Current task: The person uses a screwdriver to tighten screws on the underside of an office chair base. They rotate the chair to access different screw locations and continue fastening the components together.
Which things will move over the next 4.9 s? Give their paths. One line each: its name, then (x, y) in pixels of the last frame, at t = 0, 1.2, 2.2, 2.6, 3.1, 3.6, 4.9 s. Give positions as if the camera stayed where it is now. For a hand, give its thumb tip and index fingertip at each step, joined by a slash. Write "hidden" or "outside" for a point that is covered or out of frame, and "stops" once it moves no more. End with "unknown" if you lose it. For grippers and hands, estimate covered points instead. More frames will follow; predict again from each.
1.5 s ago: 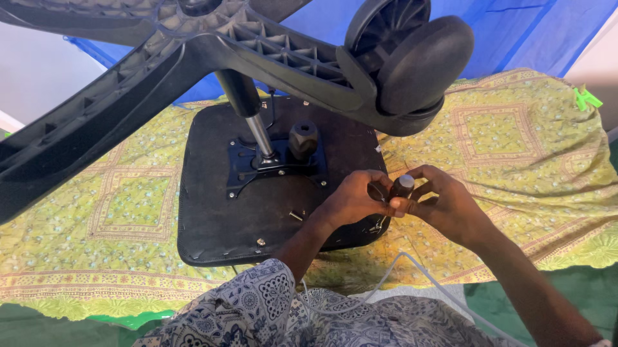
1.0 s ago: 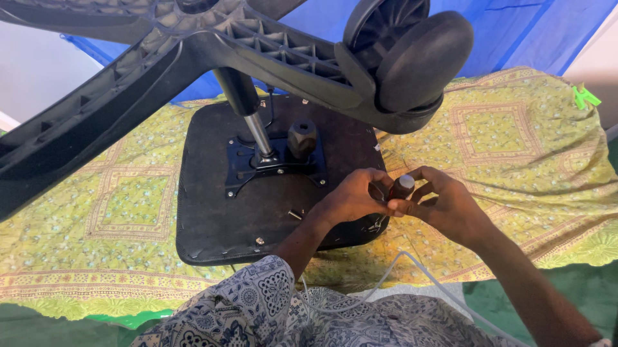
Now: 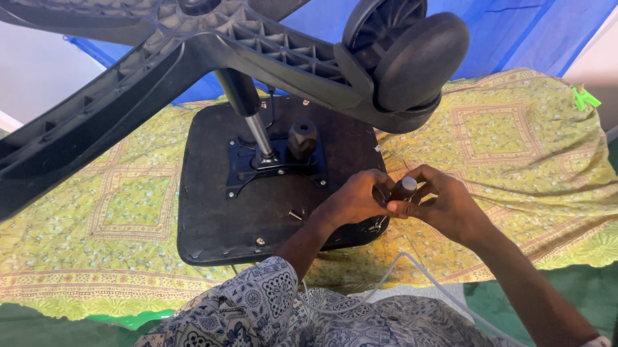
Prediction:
right hand: (392, 209)/(402, 187) (396, 200)/(393, 181) (394, 196)/(389, 178) (391, 203)/(391, 178) (396, 205)/(392, 172) (397, 204)/(393, 176) (388, 205)/(398, 186)

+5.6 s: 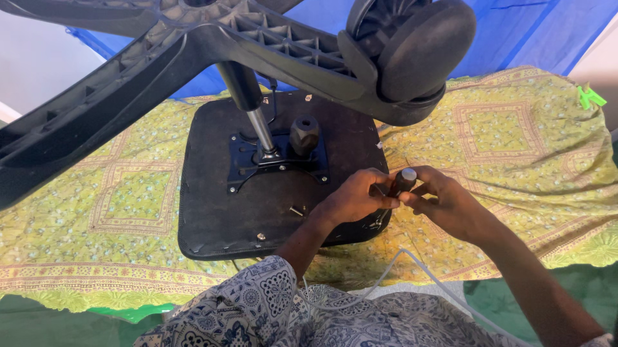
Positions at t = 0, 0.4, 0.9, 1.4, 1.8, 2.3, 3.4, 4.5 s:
left hand: (401, 205)/(398, 196) (398, 207)/(398, 193) (398, 206)/(395, 195) (400, 205)/(397, 188) (399, 207)/(394, 194) (397, 206)/(395, 195) (396, 203)/(392, 184) (396, 210)/(393, 194)
right hand: (399, 200)/(396, 180) (397, 199)/(397, 175) (396, 198)/(399, 176) (397, 201)/(392, 167) (395, 199)/(396, 170) (396, 198)/(391, 169) (399, 198)/(393, 170) (393, 205)/(401, 175)

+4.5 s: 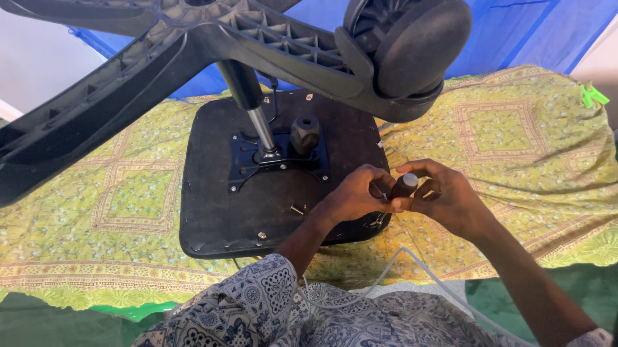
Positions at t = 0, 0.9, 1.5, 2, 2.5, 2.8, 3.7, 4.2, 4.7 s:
right hand: (396, 204)/(404, 174) (403, 197)/(404, 164) (398, 204)/(408, 174) (398, 201)/(406, 172) (396, 203)/(402, 173) (401, 195)/(395, 167) stops

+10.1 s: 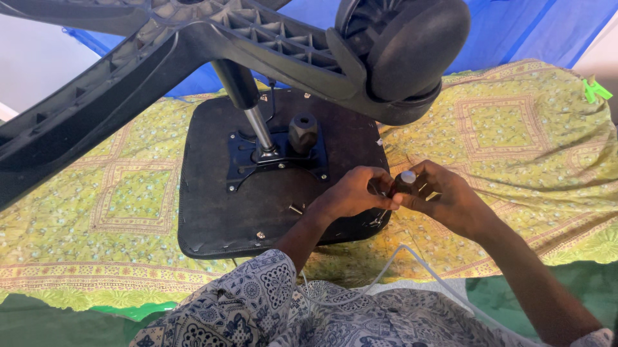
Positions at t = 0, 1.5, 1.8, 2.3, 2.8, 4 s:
left hand: (397, 206)/(391, 194) (393, 202)/(395, 175) (391, 201)/(395, 182) (395, 205)/(393, 191) (399, 212)/(401, 189) (398, 204)/(406, 175)
right hand: (400, 201)/(404, 181) (399, 190)/(394, 159) (400, 192)/(393, 176) (397, 199)/(400, 180) (391, 201)/(395, 179) (399, 202)/(391, 172)

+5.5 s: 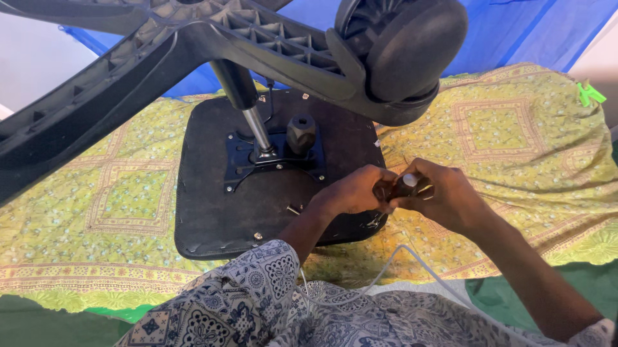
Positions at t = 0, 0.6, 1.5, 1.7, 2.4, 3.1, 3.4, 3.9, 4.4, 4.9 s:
screwdriver with dark red handle: (404, 187) (397, 190) (404, 184) (403, 181) (397, 189) (385, 181) (385, 165) (361, 199) (357, 185) (397, 185)
left hand: (398, 211)/(403, 194) (392, 213)/(398, 190) (393, 215)/(399, 189) (393, 214)/(396, 190) (387, 215)/(392, 198) (317, 212)/(313, 195) (308, 210)/(303, 201) (318, 196)/(318, 197) (348, 197)/(337, 194) (302, 146)/(270, 143)
right hand: (395, 206)/(406, 184) (392, 205)/(380, 180) (385, 190)/(414, 186) (389, 194)/(414, 188) (389, 200)/(404, 195) (371, 189)/(391, 180) (374, 175)/(375, 172) (353, 212)/(367, 209) (346, 200)/(355, 186) (386, 194)/(398, 197)

